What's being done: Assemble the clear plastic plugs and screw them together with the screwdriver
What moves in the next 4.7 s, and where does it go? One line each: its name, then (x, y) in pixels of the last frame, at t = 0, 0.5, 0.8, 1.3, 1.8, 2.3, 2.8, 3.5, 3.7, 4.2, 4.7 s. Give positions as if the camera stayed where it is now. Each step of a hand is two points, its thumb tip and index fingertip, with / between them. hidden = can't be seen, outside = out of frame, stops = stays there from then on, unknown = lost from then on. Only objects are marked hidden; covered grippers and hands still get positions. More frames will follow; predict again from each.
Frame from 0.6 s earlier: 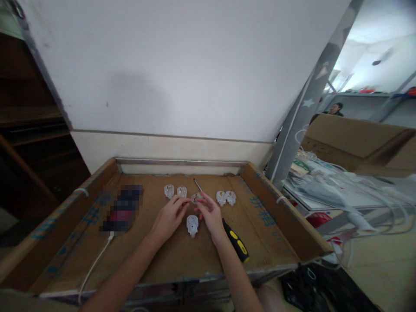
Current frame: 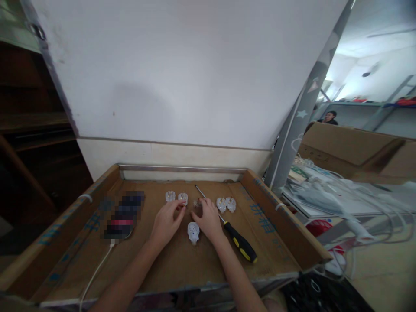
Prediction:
clear plastic plug cover: (198, 205) (203, 199) (203, 202) (199, 203) (197, 206) stops
left hand: (183, 208)/(186, 202) (187, 211)/(190, 204) (187, 211)/(190, 204) (192, 205)/(198, 197) (191, 206)/(196, 198) (190, 205)/(191, 202) (191, 205)/(190, 204) (189, 203)/(186, 209) (187, 202)/(184, 209) (190, 202)/(186, 210) (192, 203)/(188, 212)
right hand: (195, 210)/(196, 201) (207, 194)/(200, 198) (208, 194)/(199, 204) (202, 199)/(201, 208) (199, 201)/(199, 202) (196, 205)/(195, 199) (195, 206)/(195, 200) (190, 211)/(194, 200) stops

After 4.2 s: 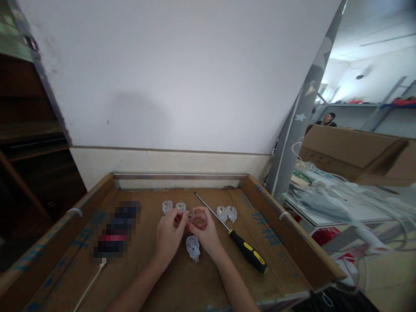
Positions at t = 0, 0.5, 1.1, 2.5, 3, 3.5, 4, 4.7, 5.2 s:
clear plastic plug cover: (192, 216) (193, 216) (191, 213) (201, 212) (200, 217) (191, 220) (188, 221) stops
white plastic plug base: (193, 247) (193, 247) (193, 247) (193, 246) (191, 221) (187, 220) (184, 215) stops
left hand: (187, 213)/(184, 222) (190, 215)/(186, 224) (189, 215)/(188, 210) (192, 257)/(193, 229) (190, 231)/(190, 213) (187, 230)/(190, 213) (185, 219)/(187, 214) stops
right hand: (186, 223)/(195, 212) (186, 222)/(195, 211) (190, 219)/(194, 209) (205, 210)/(202, 209) (202, 212)/(201, 215) (192, 221)/(190, 216) (191, 222)/(190, 215) (188, 218)/(188, 213) (189, 219)/(187, 213)

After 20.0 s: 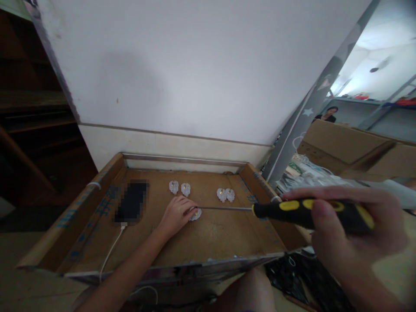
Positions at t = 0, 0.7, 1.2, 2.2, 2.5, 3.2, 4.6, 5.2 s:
black and yellow screwdriver: (255, 210) (234, 182) (234, 189) (231, 196) (229, 197) (218, 181) (220, 178) (215, 178)
left hand: (197, 210)/(198, 210) (200, 217)/(198, 202) (198, 218)/(195, 209) (200, 219)/(194, 210) (200, 220)/(196, 208) (198, 218)/(200, 208) (204, 218)/(203, 207) (203, 218)/(203, 208)
right hand: (306, 200)/(316, 197) (260, 154)/(261, 154) (255, 163)/(255, 162) (247, 177)/(249, 174) (243, 180)/(247, 177) (230, 142)/(213, 136) (210, 140)/(217, 146) (199, 135)/(208, 141)

